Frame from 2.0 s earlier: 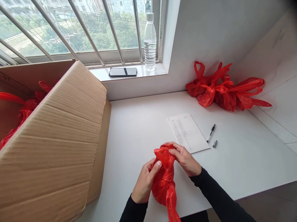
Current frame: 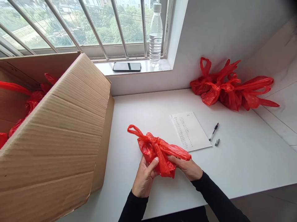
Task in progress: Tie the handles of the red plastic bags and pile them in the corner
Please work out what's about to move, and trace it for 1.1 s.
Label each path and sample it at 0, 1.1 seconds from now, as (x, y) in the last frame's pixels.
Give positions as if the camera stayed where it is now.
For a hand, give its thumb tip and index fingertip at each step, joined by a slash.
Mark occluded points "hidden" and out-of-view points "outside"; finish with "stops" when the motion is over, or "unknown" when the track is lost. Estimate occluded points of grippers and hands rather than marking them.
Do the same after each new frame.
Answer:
left hand: (158, 156)/(156, 147) (149, 151)/(146, 145)
right hand: (169, 156)/(162, 147) (164, 168)/(158, 153)

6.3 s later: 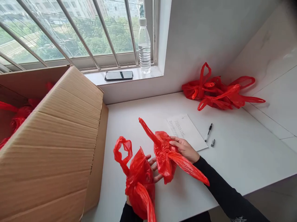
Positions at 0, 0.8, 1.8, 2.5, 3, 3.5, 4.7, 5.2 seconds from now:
knotted red plastic bag with thin twisted handle: (165, 154) (168, 145) stops
knotted red plastic bag with wide loop handle: (140, 182) (165, 185) (147, 199) (142, 190) (149, 193) (150, 186) (157, 192) (150, 172)
left hand: (135, 161)/(148, 155) (150, 174)/(144, 159) (141, 184)/(140, 163) (144, 187)/(149, 184) (140, 178)/(146, 177) (138, 176)/(145, 167) (153, 182)/(155, 173) (142, 173)/(142, 160)
right hand: (169, 141)/(165, 138) (169, 175)/(161, 165) (158, 174)/(153, 164) (154, 168)/(150, 159) (149, 184)/(145, 176) (154, 171)/(153, 180) (155, 157)/(151, 159) (155, 175)/(149, 164)

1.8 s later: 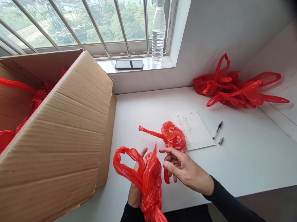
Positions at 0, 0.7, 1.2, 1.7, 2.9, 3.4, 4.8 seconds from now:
knotted red plastic bag with wide loop handle: (150, 184) (145, 175) (152, 178) (153, 173) (160, 178) (154, 161) (160, 157)
left hand: (147, 169)/(146, 151) (149, 172)/(154, 170) (146, 164)/(150, 163) (144, 162)/(150, 155) (158, 169)/(160, 161) (148, 160)/(148, 148) (147, 161)/(139, 155)
right hand: (164, 162)/(159, 153) (160, 156)/(156, 148) (154, 170)/(150, 163) (160, 159)/(158, 167) (162, 146)/(157, 148) (161, 162)/(155, 153) (162, 162)/(161, 151)

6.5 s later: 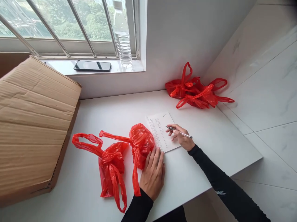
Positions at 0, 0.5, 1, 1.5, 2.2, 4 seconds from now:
black and clear pen: (180, 133) (177, 130) (178, 130) (178, 130) (179, 130) (181, 124)
right hand: (173, 131)/(168, 129) (168, 134)/(167, 134) (168, 134)/(167, 134) (169, 133)/(168, 134) (169, 133)/(168, 134) (186, 130)/(189, 132)

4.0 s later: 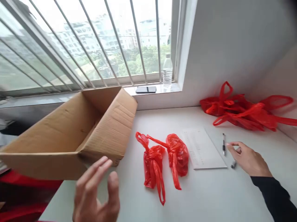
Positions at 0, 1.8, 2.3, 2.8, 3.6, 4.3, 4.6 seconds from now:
knotted red plastic bag with thin twisted handle: (177, 154) (173, 172) (177, 176) (175, 186) (183, 179) (178, 176) (175, 180)
right hand: (225, 145)/(229, 148) (180, 153)/(175, 157) (196, 158)/(187, 170) (179, 164)/(177, 158) (191, 153)/(185, 151) (186, 163)/(181, 157) (183, 167)/(179, 156)

